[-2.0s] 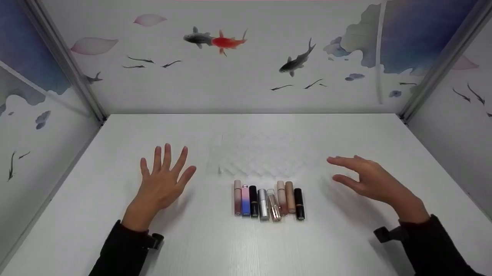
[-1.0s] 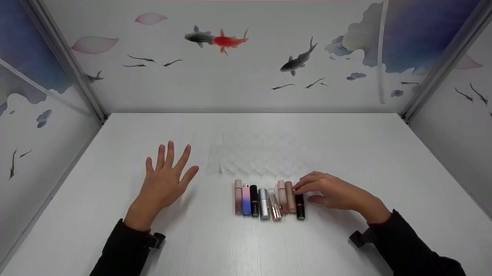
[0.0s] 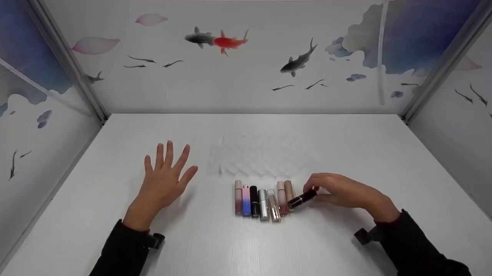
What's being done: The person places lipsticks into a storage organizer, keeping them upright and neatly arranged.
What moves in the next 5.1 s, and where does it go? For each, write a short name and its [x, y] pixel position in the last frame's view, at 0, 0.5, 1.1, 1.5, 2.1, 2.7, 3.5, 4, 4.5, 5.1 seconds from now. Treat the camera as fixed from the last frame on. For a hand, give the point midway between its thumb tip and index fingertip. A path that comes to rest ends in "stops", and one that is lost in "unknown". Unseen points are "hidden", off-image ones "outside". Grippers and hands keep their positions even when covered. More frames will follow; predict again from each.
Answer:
black lipstick with gold band: [302, 199] [292, 170] [277, 159] [277, 161] [277, 163] [277, 164] [275, 163] [273, 164] [269, 160] [269, 161]
left hand: [197, 159] [207, 151] [237, 143] [226, 146] [226, 151] unknown
right hand: [313, 198] [302, 175] [288, 165] [288, 166] [288, 167] [288, 168] [286, 167] [284, 168] [283, 165] [283, 164]

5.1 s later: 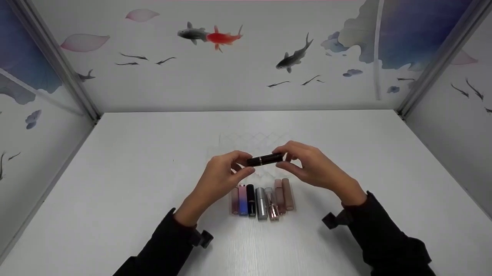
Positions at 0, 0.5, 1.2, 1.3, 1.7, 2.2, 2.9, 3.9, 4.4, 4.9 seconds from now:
black lipstick with gold band: [265, 159] [265, 158] [266, 159] [267, 160] [269, 161] [272, 168] [272, 171] [276, 165] [281, 158] [285, 150]
left hand: [257, 167] [257, 167] [262, 170] [262, 171] [268, 174] [275, 184] [277, 187] [237, 150] [225, 149] [224, 153]
right hand: [280, 162] [280, 158] [279, 155] [280, 155] [281, 155] [279, 157] [273, 159] [278, 152] [285, 145] [291, 139]

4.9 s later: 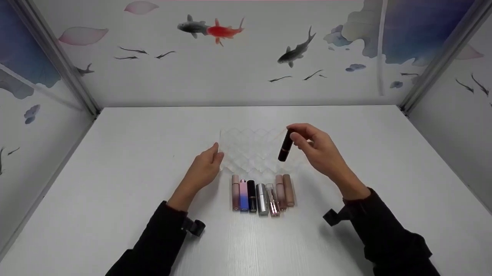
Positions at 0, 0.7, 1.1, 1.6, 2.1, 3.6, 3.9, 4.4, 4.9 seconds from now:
black lipstick with gold band: [287, 146] [302, 132] [308, 132] [305, 140] [302, 145] stops
right hand: [293, 134] [308, 125] [311, 126] [310, 133] [307, 139] [306, 147] stops

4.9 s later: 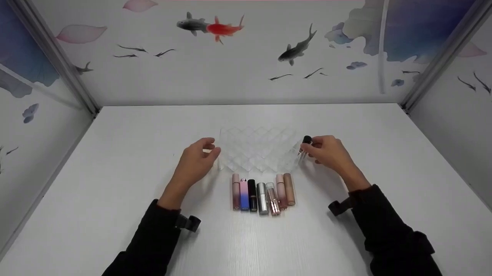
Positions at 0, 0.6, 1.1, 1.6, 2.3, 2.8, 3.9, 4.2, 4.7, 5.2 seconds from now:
pink gradient lip gloss tube: [236, 191] [236, 191] [236, 191] [236, 192] [224, 194] [224, 195] [243, 163] [249, 159] [248, 154] [248, 153]
left hand: [223, 146] [238, 167] [240, 175] [239, 182] [232, 185] [230, 184] [241, 153] [243, 148] [240, 145] [240, 144]
right hand: [306, 146] [306, 147] [307, 146] [306, 146] [306, 146] [306, 146] [306, 147] [306, 146] [306, 146] [311, 132]

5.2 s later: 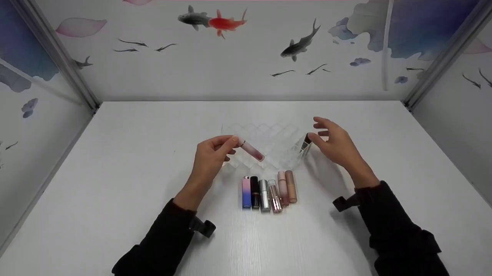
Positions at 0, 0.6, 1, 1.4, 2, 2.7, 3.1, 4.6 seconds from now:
pink gradient lip gloss tube: [251, 150] [258, 150] [259, 151] [260, 152] [258, 158] [257, 164] [257, 165] [253, 162]
left hand: [242, 140] [248, 141] [250, 141] [252, 143] [255, 146] [260, 151] [261, 152] [256, 148]
right hand: [313, 129] [291, 137] [273, 157] [273, 167] [268, 178] [267, 188] [266, 190] [307, 133]

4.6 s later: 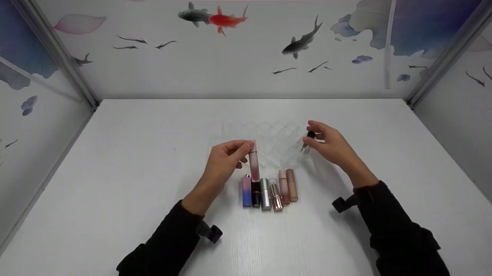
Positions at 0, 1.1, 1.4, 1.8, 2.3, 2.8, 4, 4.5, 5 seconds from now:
pink gradient lip gloss tube: [254, 160] [245, 141] [237, 127] [227, 122] [229, 119] [229, 127] [230, 134] stops
left hand: [257, 147] [244, 128] [238, 118] [229, 115] [231, 113] [232, 119] [233, 128] [232, 129] [228, 134]

